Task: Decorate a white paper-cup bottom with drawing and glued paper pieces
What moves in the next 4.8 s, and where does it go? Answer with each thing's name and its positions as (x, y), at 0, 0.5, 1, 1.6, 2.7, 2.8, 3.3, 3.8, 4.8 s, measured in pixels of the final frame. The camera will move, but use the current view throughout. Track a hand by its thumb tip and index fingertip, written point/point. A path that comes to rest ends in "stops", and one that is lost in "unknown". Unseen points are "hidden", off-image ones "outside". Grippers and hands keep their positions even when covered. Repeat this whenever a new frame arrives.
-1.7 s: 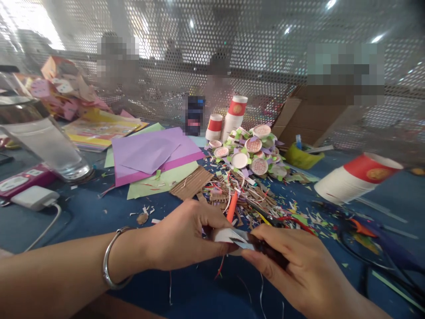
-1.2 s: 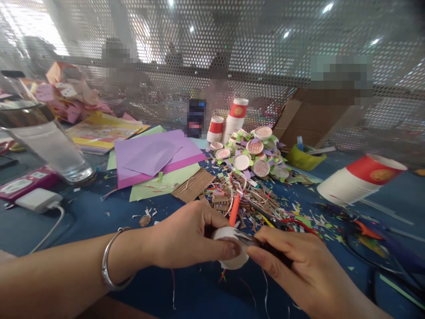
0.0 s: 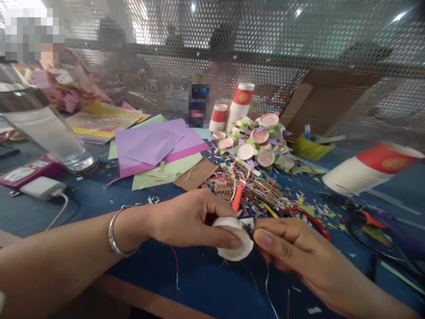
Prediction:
white paper-cup bottom: (234, 239) (232, 234) (234, 240) (233, 212) (236, 206) (235, 207) (234, 208) (229, 215) (229, 214)
small dark-handled snips: (256, 228) (262, 228) hidden hidden (268, 210) (269, 210) (271, 213) (268, 219) (269, 221)
left hand: (248, 253)/(228, 248) (250, 248)/(231, 243) (259, 258)/(232, 254) (253, 225)/(248, 216) (239, 188)/(254, 195) (244, 193)/(258, 199) (245, 205)/(241, 220) (244, 204)/(246, 219) (232, 191)/(249, 219)
right hand: (252, 229)/(274, 259) (251, 230)/(269, 252) (252, 232)/(282, 260) (265, 201)/(270, 227) (258, 213)/(249, 202) (259, 215)/(251, 204) (261, 217)/(256, 220) (257, 223)/(256, 232) (257, 222)/(258, 234)

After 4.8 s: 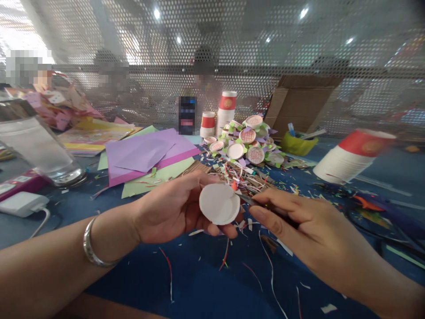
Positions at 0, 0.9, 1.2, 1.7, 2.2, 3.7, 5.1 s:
white paper-cup bottom: (219, 204) (214, 192) (209, 183) (211, 186) (212, 188) (167, 205) (167, 205)
small dark-handled snips: (262, 207) (275, 194) (267, 207) (263, 221) (273, 234) stops
red and yellow scissors: (289, 201) (289, 201) (289, 201) (289, 201) (289, 201) (289, 201) (281, 196)
corrugated cardboard sheet: (193, 170) hidden hidden hidden hidden (193, 165) (179, 133)
left hand: (221, 180)/(240, 206) (214, 175)/(228, 181) (212, 167)/(218, 172) (217, 171)/(215, 173) (221, 181)/(217, 170) (194, 179)/(192, 163) (180, 144)/(184, 145)
right hand: (249, 209)/(253, 225) (258, 195)/(265, 203) (250, 208)/(260, 210) (249, 220)/(256, 219) (262, 212)/(254, 217) (246, 230)/(241, 246) (288, 204)/(276, 190)

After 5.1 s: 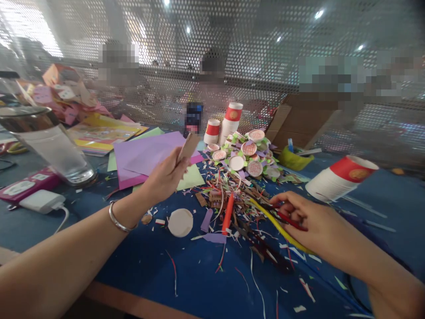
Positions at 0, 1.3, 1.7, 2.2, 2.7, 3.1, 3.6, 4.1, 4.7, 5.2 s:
red and yellow scissors: (274, 214) hidden (287, 202) (256, 212) (249, 218) (251, 223) (251, 225) (253, 225) (255, 222) (253, 229)
corrugated cardboard sheet: (189, 148) hidden hidden (186, 180) stops
small corrugated cardboard piece: (216, 196) hidden (207, 179) (222, 195) (222, 198) (224, 204) (226, 206) (226, 207) (221, 198) (224, 208)
left hand: (189, 159)/(192, 158) (205, 180)/(217, 176) (211, 173)/(205, 179) (227, 192)/(213, 195) (228, 196)/(215, 197) (234, 201)/(220, 206) (235, 204)/(220, 207) (238, 206)/(223, 210) (233, 202)/(231, 205) (243, 220)/(232, 214)

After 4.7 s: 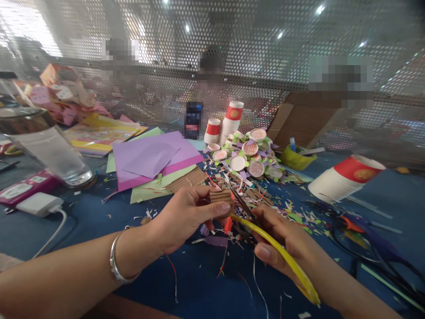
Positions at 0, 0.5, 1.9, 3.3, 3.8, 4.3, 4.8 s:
red and yellow scissors: (258, 228) (256, 235) (259, 230) (259, 233) (261, 234) (257, 232) (262, 237)
small corrugated cardboard piece: (222, 201) (225, 212) (229, 209) (227, 209) (227, 212) (225, 209) (228, 214)
left hand: (235, 205)/(233, 209) (245, 225)/(234, 218) (239, 208)/(231, 216) (247, 212)/(235, 218) (247, 214)/(229, 225) (245, 218)/(229, 228) (249, 223)/(227, 231)
right hand: (248, 245)/(240, 224) (246, 254)/(247, 241) (243, 232)/(256, 241) (242, 236)/(251, 239) (244, 236)/(243, 234) (241, 242)/(245, 236) (242, 239)/(240, 236)

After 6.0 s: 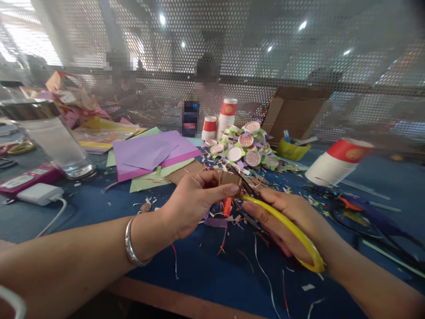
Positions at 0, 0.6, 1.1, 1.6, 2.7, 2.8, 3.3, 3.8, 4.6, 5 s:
red and yellow scissors: (262, 203) (269, 192) (264, 199) (267, 195) (258, 210) (258, 209) (260, 199) (257, 204) (255, 208) (255, 208)
small corrugated cardboard piece: (229, 182) (225, 176) (221, 174) (220, 173) (229, 186) (229, 186) (223, 179) (224, 179) (225, 181) (226, 184)
left hand: (252, 186)/(230, 196) (241, 180)/(240, 178) (232, 169)/(224, 180) (229, 167)/(226, 177) (242, 185)/(227, 196) (241, 185)/(228, 195) (239, 178)/(224, 189) (237, 177)/(230, 186) (240, 179)/(228, 191) (243, 186)/(234, 201)
right hand: (238, 200)/(240, 210) (255, 189)/(253, 199) (261, 214)/(242, 203) (293, 235)/(245, 210) (237, 218)/(236, 212) (238, 217)/(242, 218) (243, 204)/(248, 207) (245, 236)/(248, 214) (240, 228)/(247, 210) (240, 216)/(254, 219)

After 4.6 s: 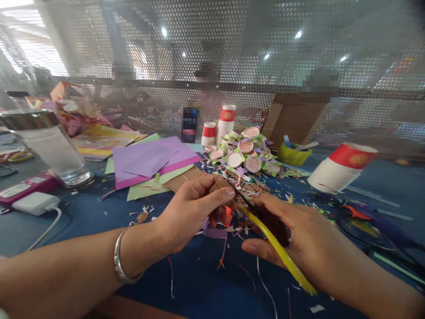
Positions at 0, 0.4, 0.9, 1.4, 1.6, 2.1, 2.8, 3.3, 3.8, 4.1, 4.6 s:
red and yellow scissors: (256, 219) (255, 219) (257, 219) (282, 197) (285, 201) (282, 204) hidden hidden hidden hidden hidden
small corrugated cardboard piece: (222, 191) (224, 194) (222, 194) (226, 194) (226, 193) (230, 194) (238, 202) (231, 218) (186, 212) (177, 219) (176, 216)
left hand: (239, 189)/(226, 202) (242, 196)/(233, 212) (241, 198)/(229, 212) (231, 181)/(231, 199) (231, 186)/(230, 199) (231, 191)/(234, 195) (243, 208)/(237, 203) (226, 228)/(246, 224) (190, 224)/(187, 201) (184, 229)/(183, 208) (176, 232)/(179, 198)
right hand: (240, 242)/(248, 221) (239, 228)/(255, 231) (243, 225)/(262, 232) (267, 199)/(287, 208) (277, 203)/(288, 205) (285, 208)/(285, 202) (248, 213)/(247, 204) (233, 219)/(238, 226) (233, 215)/(234, 219) (236, 214)/(234, 219) (236, 218)/(233, 220)

